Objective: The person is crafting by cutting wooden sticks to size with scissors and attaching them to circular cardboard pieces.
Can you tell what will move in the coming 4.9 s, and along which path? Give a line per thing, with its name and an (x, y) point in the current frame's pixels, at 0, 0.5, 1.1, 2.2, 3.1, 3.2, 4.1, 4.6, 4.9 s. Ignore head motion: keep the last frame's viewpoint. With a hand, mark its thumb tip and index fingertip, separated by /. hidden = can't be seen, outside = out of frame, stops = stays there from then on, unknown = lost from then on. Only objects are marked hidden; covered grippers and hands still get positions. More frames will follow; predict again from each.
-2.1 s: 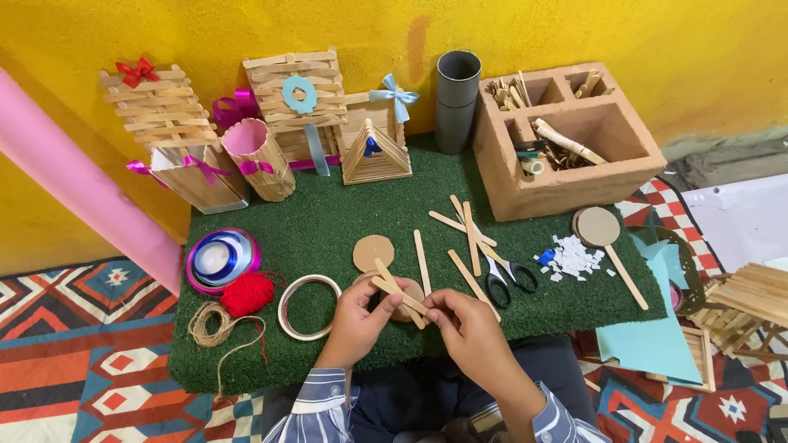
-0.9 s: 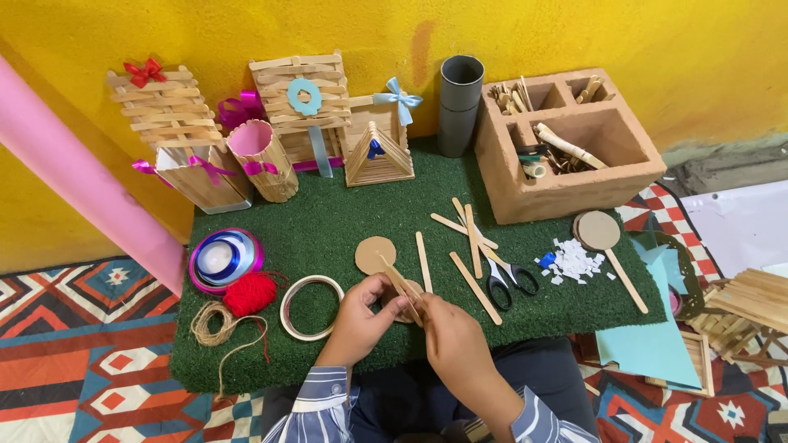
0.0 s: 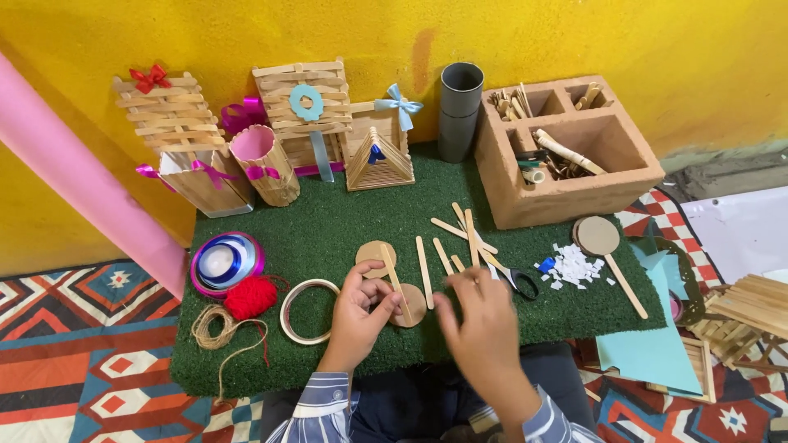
black-handled scissors: (506, 273) (506, 273) (485, 247) (502, 272) stops
wooden craft stick: (395, 282) (426, 267) (438, 267) stops
left hand: (397, 298)/(384, 265) (404, 306)/(388, 255) (414, 312)/(415, 274) (440, 326)/(437, 297) (452, 335)/(448, 283) (453, 334)/(446, 279) stops
right hand: (438, 298)/(448, 281) (447, 300)/(448, 291) (475, 267)/(481, 270) (480, 257)/(483, 250) (471, 279)/(471, 275) (469, 278)/(471, 270) (575, 153)/(566, 138) (570, 143)/(557, 138) (572, 139)/(574, 136)

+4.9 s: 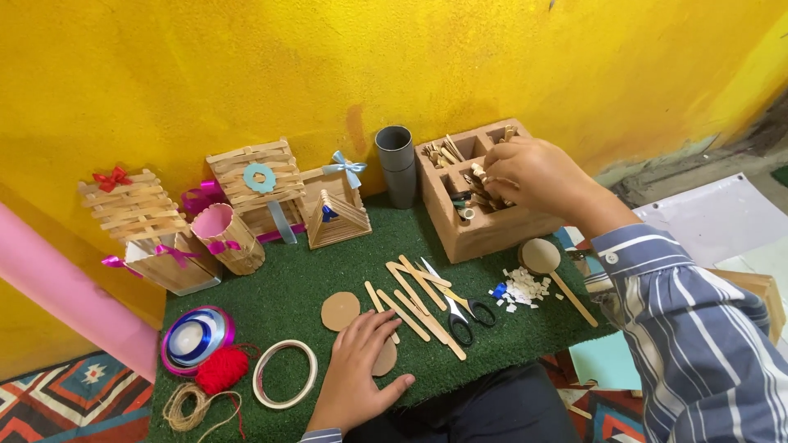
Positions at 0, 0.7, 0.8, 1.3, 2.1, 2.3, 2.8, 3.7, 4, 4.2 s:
round cardboard disc: (382, 354) (382, 354) (382, 354) (382, 354) (384, 355) (382, 353) (374, 367) (374, 377) stops
bunch of wooden craft sticks: (490, 183) (445, 235) (424, 271) (410, 299) stops
left hand: (412, 376)/(399, 324) (414, 382)/(407, 328) (414, 382)/(408, 334) (413, 376)/(402, 328) (401, 374)/(393, 321) (395, 369)/(384, 319) (391, 381)/(367, 338) (387, 385)/(377, 357) stops
right hand: (491, 184)/(493, 181) (463, 232)/(452, 222) (424, 281)/(422, 276) (435, 366)/(434, 339) (434, 314)/(442, 316) (444, 307)/(449, 307) (416, 396)/(403, 374) (413, 405)/(406, 388) stops

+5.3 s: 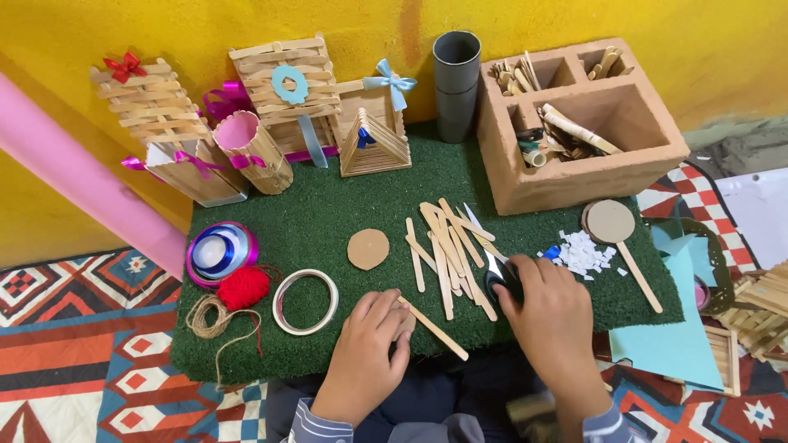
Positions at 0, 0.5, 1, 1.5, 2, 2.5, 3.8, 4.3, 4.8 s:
black-handled scissors: (494, 261) (556, 312) (513, 327) (439, 310) (504, 282) (533, 317) (482, 291) (449, 301) (490, 294)
round cardboard disc: (396, 324) (397, 327) (391, 312) (391, 315) (391, 314) (391, 313) (392, 315) (391, 315) (383, 302)
bunch of wooden craft sticks: (447, 246) (447, 246) (447, 246) (447, 246) (483, 239) (493, 234) stops
flat wooden craft stick: (432, 327) (433, 314) (421, 290) (415, 295) (424, 295) (424, 295) (428, 297) (428, 301) (448, 289)
left hand: (404, 338)/(410, 313) (408, 345)/(403, 314) (416, 324)/(391, 298) (393, 318)/(393, 304) (393, 317)/(392, 303) (394, 317)/(393, 302) (399, 319)/(394, 302) (402, 320)/(391, 300) (386, 305)/(371, 285)
right hand: (503, 286)/(517, 261) (588, 356)/(583, 323) (530, 379)/(517, 326) (444, 321)/(433, 307) (517, 295)/(505, 286) (540, 337)/(528, 316) (495, 333)/(483, 286) (452, 318)/(455, 289) (489, 316)/(495, 289)

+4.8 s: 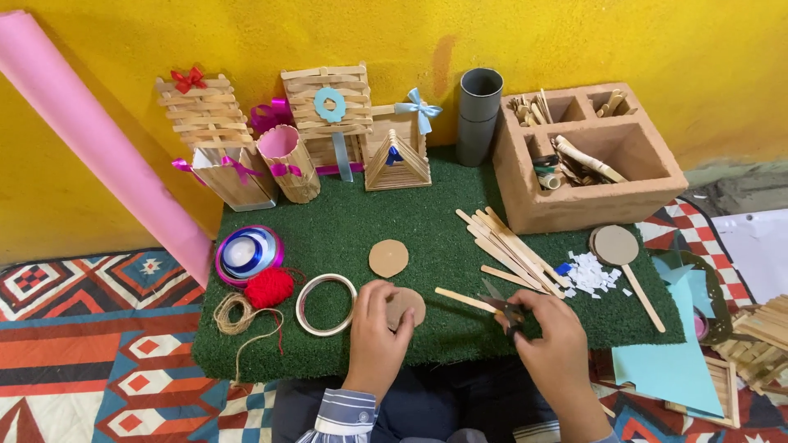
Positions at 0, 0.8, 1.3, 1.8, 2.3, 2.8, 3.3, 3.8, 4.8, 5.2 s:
black-handled scissors: (505, 309) (510, 330) (527, 338) (466, 372) (463, 365) (460, 363) (462, 361) (464, 361) (487, 283) (487, 283)
flat wooden craft stick: (468, 300) (470, 322) (450, 318) (467, 324) (477, 333) (471, 331) (473, 330) (473, 313) (474, 294) (474, 294)
left hand: (410, 311)/(397, 291) (421, 335)/(379, 313) (429, 324)/(429, 319) (442, 330)/(440, 326) (451, 341)/(450, 339) (449, 340)/(453, 342) (452, 339)/(456, 341) (450, 338)/(458, 344) (393, 328)/(398, 318) (397, 329)/(401, 321)
right hand: (506, 328)/(513, 302) (511, 347)/(515, 324) (487, 375)/(530, 328) (452, 413)/(458, 384) (452, 405)/(457, 382) (452, 399)/(459, 387) (455, 398)/(462, 390) (456, 396)/(461, 389) (427, 333)/(420, 310) (419, 331)/(412, 319)

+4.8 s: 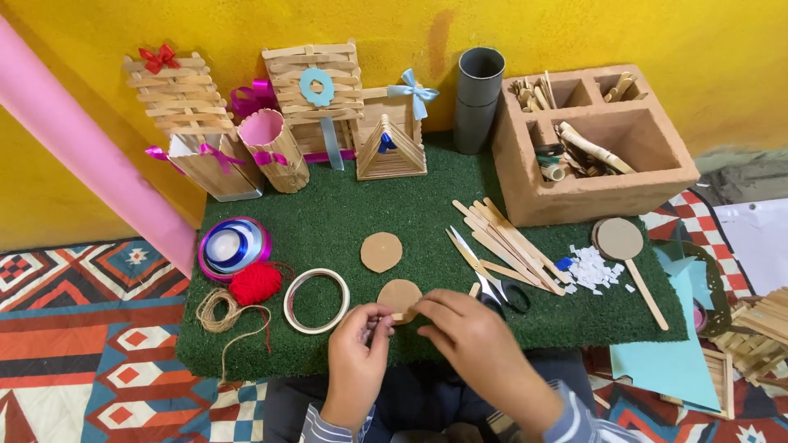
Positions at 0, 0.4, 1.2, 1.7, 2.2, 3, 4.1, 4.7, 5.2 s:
right hand: (423, 333)/(416, 309) (415, 330)/(408, 317) (420, 324)/(413, 315) (419, 325)/(412, 317) (421, 325)/(414, 319) (421, 323)/(416, 314) (421, 321)/(411, 311) stops

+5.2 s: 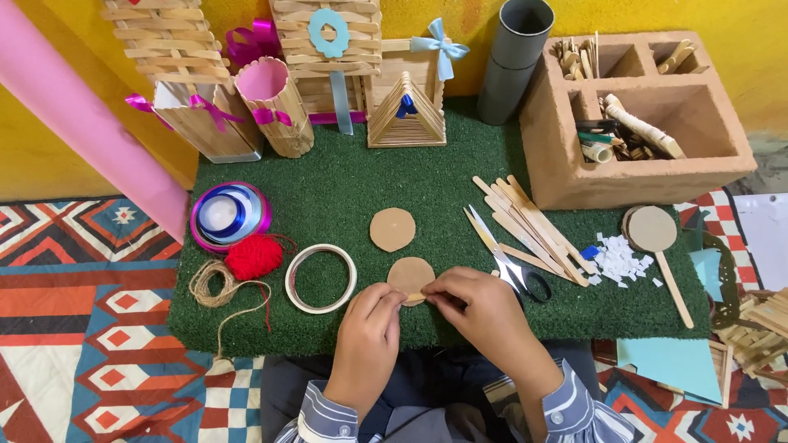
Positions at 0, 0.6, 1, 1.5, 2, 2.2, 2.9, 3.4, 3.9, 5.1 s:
left hand: (397, 312)/(404, 297) (397, 323)/(410, 297) (407, 324)/(413, 295) (407, 320)/(410, 289) stops
right hand: (435, 302)/(429, 294) (441, 306)/(428, 292) (439, 318)/(425, 301) (442, 311)/(430, 296) (432, 305)/(429, 301) (432, 304)/(430, 300) (433, 296)/(428, 293) (427, 290)/(436, 263) (425, 287)/(433, 263) (441, 312)/(430, 301)

